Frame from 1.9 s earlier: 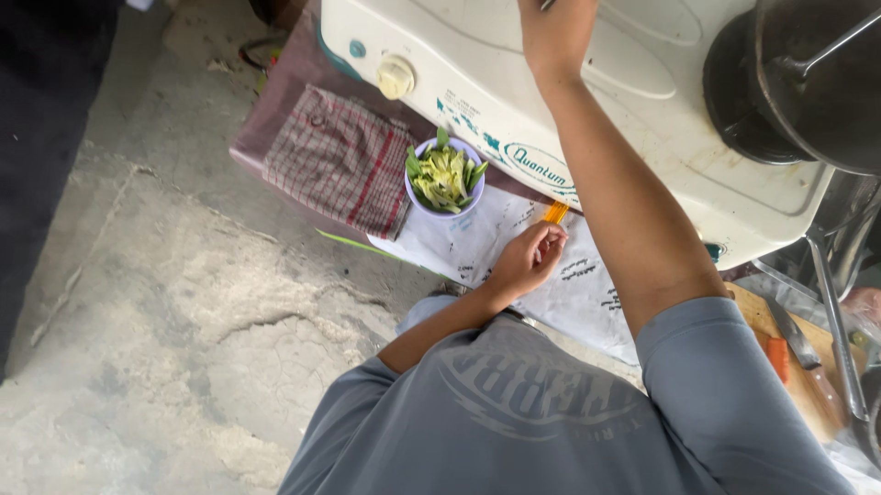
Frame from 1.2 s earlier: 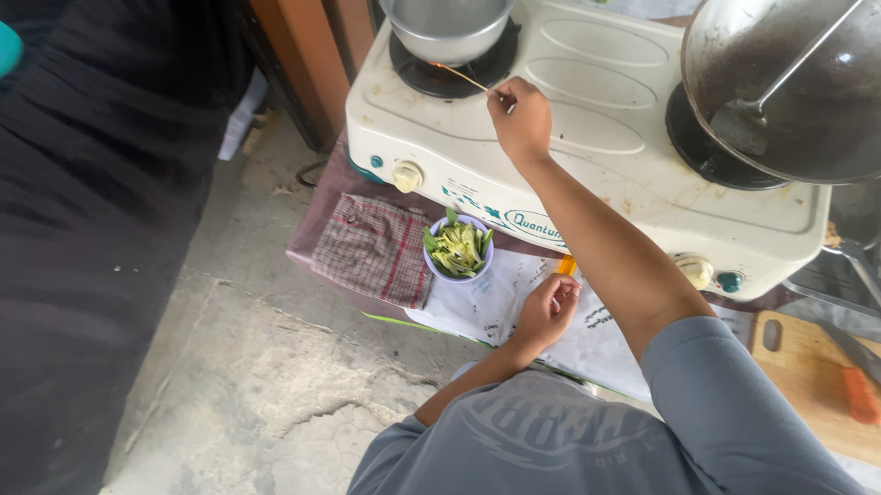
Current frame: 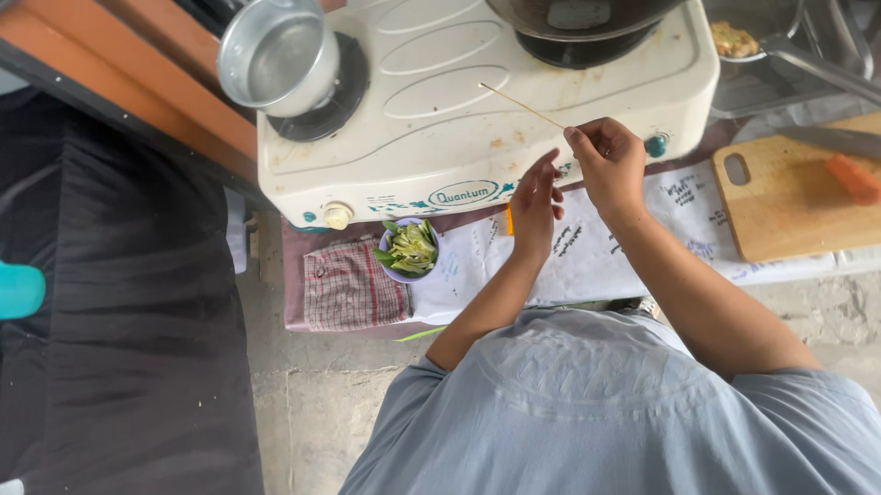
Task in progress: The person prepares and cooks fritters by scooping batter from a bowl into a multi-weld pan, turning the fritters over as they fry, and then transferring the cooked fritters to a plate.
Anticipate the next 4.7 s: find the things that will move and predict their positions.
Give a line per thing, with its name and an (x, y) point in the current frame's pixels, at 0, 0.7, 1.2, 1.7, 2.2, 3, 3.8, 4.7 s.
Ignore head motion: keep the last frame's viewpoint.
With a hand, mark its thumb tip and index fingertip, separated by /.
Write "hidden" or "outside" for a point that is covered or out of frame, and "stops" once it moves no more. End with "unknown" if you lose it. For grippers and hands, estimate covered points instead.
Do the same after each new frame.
thin wooden skewer: (526, 107) (589, 126) (590, 137) (593, 130) (656, 148) (646, 241) (620, 200) (620, 200)
cream stove knob: hidden (617, 168) (624, 197) (615, 201) (607, 171) stops
long metal spatula: (580, 12) (580, 12) (580, 12) (580, 12) (580, 12) (580, 12) outside hidden
left hand: (551, 170)/(559, 153) (588, 165)/(593, 168) (589, 168)/(591, 176) (597, 148)/(596, 157) (648, 197)/(651, 200) (616, 263)/(611, 261) (640, 198)/(647, 174) (651, 217)/(661, 198)
right hand: (571, 130)/(573, 138) (621, 185)/(635, 174) (619, 212)/(632, 190) (625, 231)/(615, 202) (649, 242)/(653, 217) outside outside outside

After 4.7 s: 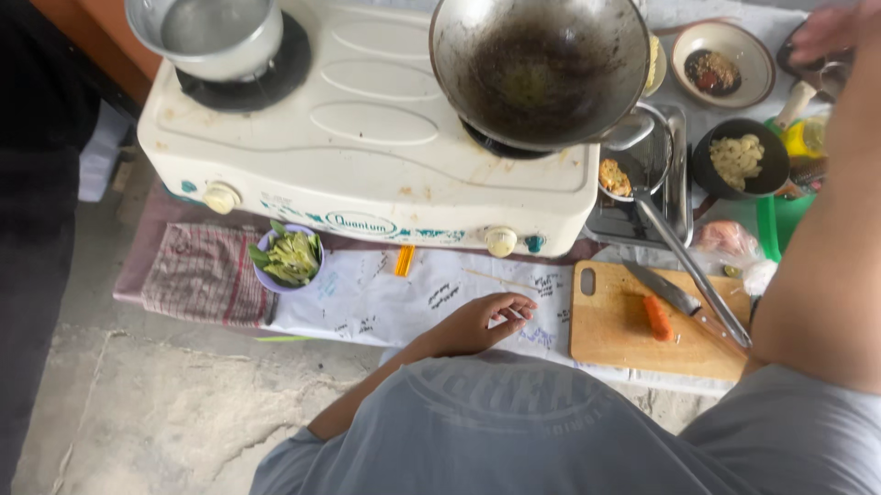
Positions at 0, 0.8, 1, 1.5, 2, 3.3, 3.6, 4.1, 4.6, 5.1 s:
long metal spatula: hidden (623, 73) (623, 79) (672, 119) (633, 148) (822, 428) (821, 395) (775, 380) (755, 357) (726, 365)
metal spoon: (660, 279) (660, 279) (660, 279) (660, 279) (660, 279) (660, 279) (660, 279) (660, 279) (660, 279) (817, 363)
left hand: (521, 322)/(534, 305) (462, 338)/(478, 322) (444, 336)/(461, 324) (421, 331)/(443, 318) (423, 338)/(443, 326) outside/(689, 492) (670, 487)/(680, 473) (747, 489)/(751, 482) (867, 450)/outside (848, 410)/(843, 409)
right hand: outside (667, 134)/(663, 123) (654, 120)/(652, 108) (668, 186)/(658, 171) (666, 240)/(668, 230) outside outside/(869, 494) (814, 494)/(813, 467) (765, 456)/(783, 451) (783, 473)/(783, 464)

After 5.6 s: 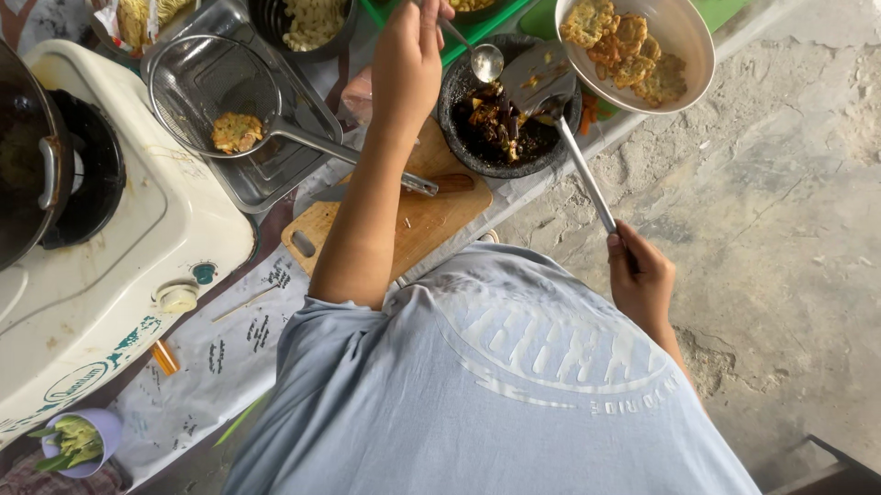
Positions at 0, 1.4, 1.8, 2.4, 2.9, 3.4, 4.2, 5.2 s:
long metal spatula: (573, 148) (552, 156) (558, 151) (564, 151) (573, 161) (591, 154) (567, 150) (552, 147)
metal spoon: (460, 37) (455, 68) (449, 69) (450, 67) (447, 68) (419, 63) (435, 91) (425, 84)
left hand: (435, 4)/(446, 21) (436, 51)/(447, 58) (430, 54)/(440, 63) (428, 55)/(441, 58) (419, 57)/(435, 57) (390, 61)/(409, 59) (357, 64)/(375, 98) (358, 69)/(377, 95)
right hand: (614, 236)/(617, 222) (595, 239)/(600, 224) (599, 234)/(602, 222) (606, 239)/(610, 224) (612, 245)/(612, 232) (625, 246)/(625, 232) (603, 233)/(608, 216) (585, 237)/(595, 215)

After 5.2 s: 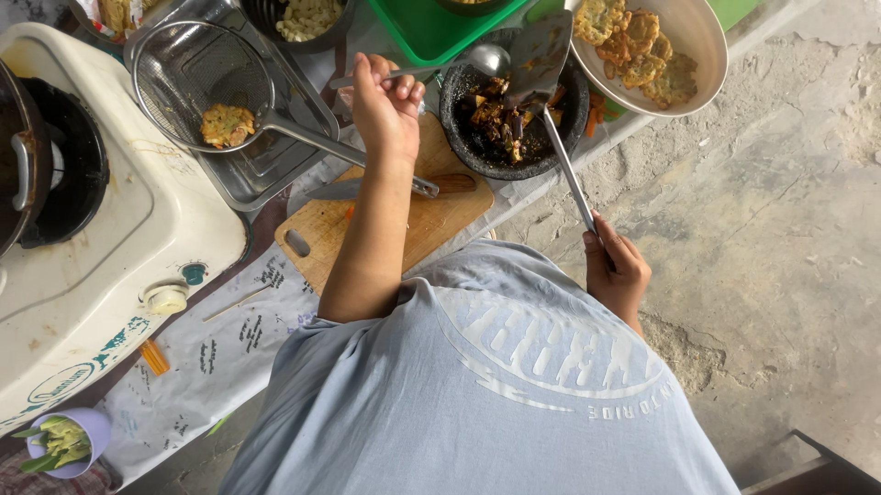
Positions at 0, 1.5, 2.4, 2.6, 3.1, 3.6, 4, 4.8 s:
long metal spatula: (557, 142) (576, 140) (551, 150) (552, 167) (547, 170) (508, 159) (527, 168) (492, 166)
metal spoon: (427, 70) (385, 84) (312, 225) (276, 254) (265, 275) (263, 266) (293, 255) (306, 256)
left hand: (357, 54)/(377, 82) (331, 72)/(358, 102) (255, 256)/(296, 251) (206, 294)/(250, 290) (204, 309)/(240, 309) (244, 291)/(262, 291) (312, 298)/(317, 277) (346, 293)/(341, 272)
right hand: (588, 235)/(599, 214) (598, 227)/(601, 208) (606, 214)/(601, 191) (627, 234)/(619, 211) (594, 241)/(590, 216) (527, 228)/(529, 202) (528, 235)/(537, 215) (508, 237)/(515, 211)

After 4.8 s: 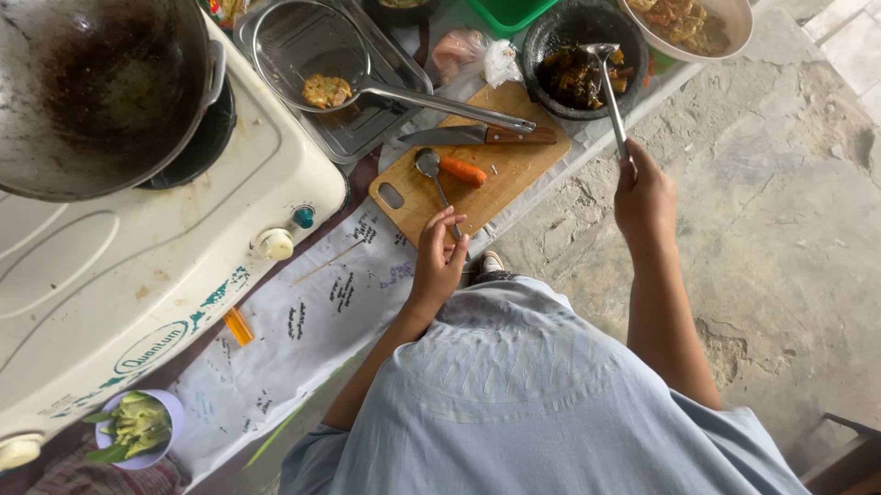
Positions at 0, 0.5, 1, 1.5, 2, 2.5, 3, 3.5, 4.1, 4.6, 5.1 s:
long metal spatula: (611, 102) (636, 84) (694, 98) (717, 101) (699, 104) (701, 108) (732, 94) (684, 69) (708, 10) (700, 0) outside
left hand: (466, 236)/(461, 216) (518, 212)/(519, 197) (528, 211)/(530, 195) (533, 209)/(537, 193) (533, 211)/(535, 195) (530, 213)/(532, 196) (533, 215)/(535, 199) (560, 144)/(564, 131) (559, 20)/(534, 26) (564, 38)/(551, 41) (568, 37)/(528, 46)
right hand: (627, 165)/(629, 143) (671, 142)/(669, 116) (780, 145)/(771, 128) (794, 142)/(787, 127) (777, 144)/(771, 128) (781, 151)/(774, 135) (811, 153)/(801, 142) (696, 157)/(682, 155) (682, 102)/(672, 103) (667, 89)/(655, 98) (683, 85)/(672, 79)

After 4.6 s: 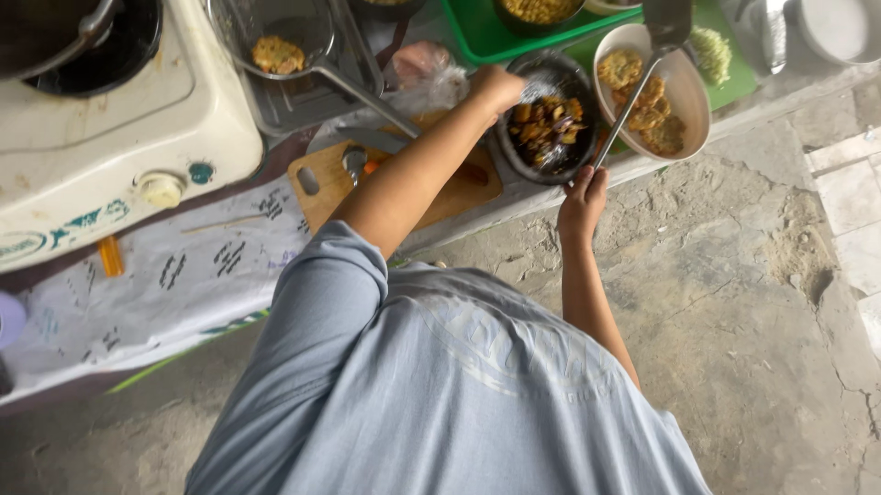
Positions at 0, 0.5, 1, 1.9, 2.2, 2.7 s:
long metal spatula: (636, 94) (654, 90) (601, 75) (208, 112) (120, 46) outside
black stone mortar with eggplant: (548, 117) (545, 119) (440, 134) outside outside outside
left hand: (516, 86)/(507, 85) (516, 86)/(484, 82) (379, 120)/(409, 123) outside/(23, 232) outside outside
right hand: (589, 166)/(579, 171) (597, 168)/(592, 158) (584, 201)/(576, 185) (274, 229)/(276, 206) (216, 187)/(206, 160) (2, 111)/outside

